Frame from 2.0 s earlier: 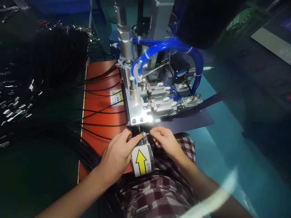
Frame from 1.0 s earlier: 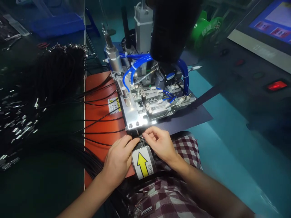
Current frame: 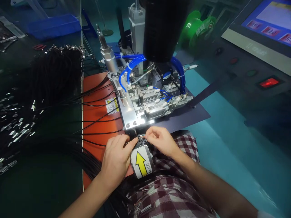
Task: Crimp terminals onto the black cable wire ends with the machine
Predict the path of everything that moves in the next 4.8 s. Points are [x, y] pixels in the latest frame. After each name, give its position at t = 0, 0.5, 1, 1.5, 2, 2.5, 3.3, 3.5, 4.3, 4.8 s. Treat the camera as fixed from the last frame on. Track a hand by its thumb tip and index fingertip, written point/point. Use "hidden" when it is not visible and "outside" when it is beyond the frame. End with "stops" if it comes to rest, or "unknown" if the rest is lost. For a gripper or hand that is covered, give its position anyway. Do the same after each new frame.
black cable: [97, 144] [99, 143] [99, 142] [96, 144] [97, 145] [100, 136] stops
black cable: hidden hidden hidden hidden hidden hidden [104, 170] [109, 157] [119, 162] [119, 162]
left hand: [129, 145]/[137, 139] [127, 146]/[135, 140] [131, 145]/[140, 139] [125, 146]/[134, 141] [111, 162]/[120, 145] [110, 163]/[119, 145] [102, 171]/[107, 174] [109, 160]/[111, 160] [141, 154]/[142, 158] [140, 156]/[142, 155]
right hand: [146, 137]/[147, 141] [142, 133]/[145, 138] [142, 131]/[146, 139] [143, 132]/[145, 138] [147, 129]/[146, 137] [155, 130]/[153, 137] [159, 131]/[157, 139] [151, 149]/[144, 153] [147, 148]/[146, 151] [141, 152]/[143, 154]

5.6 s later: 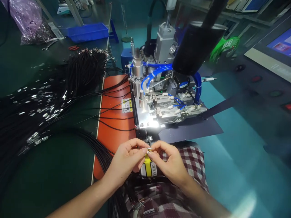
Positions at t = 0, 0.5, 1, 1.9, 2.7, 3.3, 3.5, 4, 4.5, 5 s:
black cable: [130, 156] [130, 156] [130, 156] [130, 156] [130, 156] [130, 157] [130, 156] [129, 156] [130, 153] [114, 140]
left hand: [149, 148]/[149, 151] [150, 149]/[149, 152] [149, 150]/[148, 152] [150, 150]/[148, 154] [150, 151]/[148, 153] [151, 149]/[148, 153] [151, 150]/[148, 154] [149, 148]/[147, 153] [151, 150]/[148, 149] [143, 143]/[145, 145]
right hand: [149, 151]/[150, 154] [152, 150]/[152, 153] [155, 150]/[153, 150] [153, 151]/[153, 155] [154, 151]/[154, 155] [153, 150]/[153, 157] [153, 151]/[153, 156] [150, 149]/[150, 152] [150, 147]/[153, 153] [154, 139]/[157, 143]

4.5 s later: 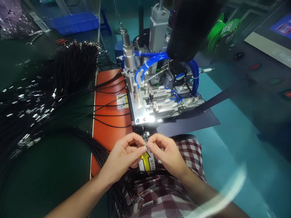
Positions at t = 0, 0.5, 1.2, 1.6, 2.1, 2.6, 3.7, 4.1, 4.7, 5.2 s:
black cable: [126, 150] [109, 138] [110, 133] [109, 133] [110, 134] [110, 134] [109, 134] [108, 133] [110, 132] [110, 131]
left hand: [147, 146]/[144, 145] [139, 140]/[142, 141] [138, 139]/[147, 134] [139, 139]/[147, 134] [138, 139]/[148, 134] [138, 139]/[147, 134] [139, 139]/[148, 134] [138, 139]/[147, 134] [137, 139]/[145, 134] [136, 138]/[144, 133]
right hand: [147, 143]/[150, 149] [151, 135]/[154, 139] [151, 132]/[153, 135] [151, 132]/[153, 135] [152, 132]/[153, 136] [152, 131]/[151, 135] [155, 131]/[156, 134] [153, 128]/[151, 132] [151, 131]/[152, 135] [151, 128]/[150, 132]

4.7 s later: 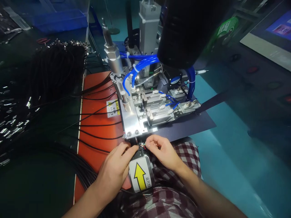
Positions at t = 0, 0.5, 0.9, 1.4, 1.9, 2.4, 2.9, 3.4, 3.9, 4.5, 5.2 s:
black cable: [96, 149] [97, 146] [93, 149] [91, 153] [90, 154] [91, 153] [91, 152] [91, 156] [89, 156] [88, 159] [95, 148]
left hand: [130, 154]/[139, 147] [128, 154]/[138, 147] [129, 155]/[138, 147] [128, 155]/[138, 147] [129, 155]/[139, 147] [129, 155]/[138, 147] [130, 155]/[138, 148] [130, 155]/[139, 149] [128, 156]/[140, 147] [128, 158]/[137, 149] [110, 172]/[125, 153]
right hand: [146, 144]/[147, 147] [145, 140]/[145, 144] [146, 142]/[146, 146] [144, 150]/[145, 155] [147, 145]/[148, 149] [146, 145]/[147, 149] [144, 142]/[147, 146] [143, 141]/[147, 147] [146, 139]/[146, 148] [144, 142]/[147, 148] [156, 140]/[153, 146]

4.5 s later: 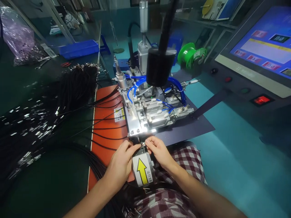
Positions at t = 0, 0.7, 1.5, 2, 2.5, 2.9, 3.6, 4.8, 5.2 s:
black cable: [105, 147] [109, 141] stops
black cable: hidden hidden [125, 170] [128, 162] stops
left hand: [132, 152]/[140, 146] [118, 165]/[130, 150] [123, 169]/[128, 174] [146, 157]/[150, 163] [144, 156]/[148, 163] [144, 157]/[147, 165] [143, 155]/[145, 163] [144, 152]/[143, 155] [148, 156]/[145, 159]
right hand: [145, 140]/[148, 146] [155, 138]/[153, 144] [154, 158]/[151, 163] [157, 149]/[153, 156] [151, 150]/[151, 155] [150, 154]/[150, 158] [151, 155]/[151, 156] [147, 156]/[146, 158] [149, 155]/[150, 160]

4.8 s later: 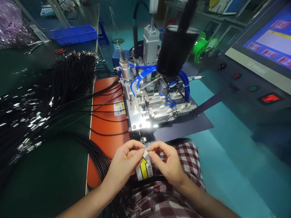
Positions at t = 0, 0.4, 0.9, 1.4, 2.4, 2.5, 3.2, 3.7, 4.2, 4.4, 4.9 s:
black cable: [126, 156] [128, 157] [127, 157] [127, 156] [127, 157] [127, 157] [113, 155] [107, 143] stops
left hand: [146, 147]/[144, 150] [150, 152]/[147, 154] [149, 150]/[144, 155] [150, 150]/[144, 154] [149, 150]/[144, 155] [148, 150]/[144, 155] [141, 149]/[144, 150] [136, 145]/[144, 141] stops
right hand: [149, 151]/[148, 153] [151, 150]/[152, 155] [151, 148]/[151, 153] [149, 151]/[149, 152] [150, 150]/[149, 152] [149, 151]/[149, 152] [151, 142]/[155, 148] [147, 136]/[150, 141] stops

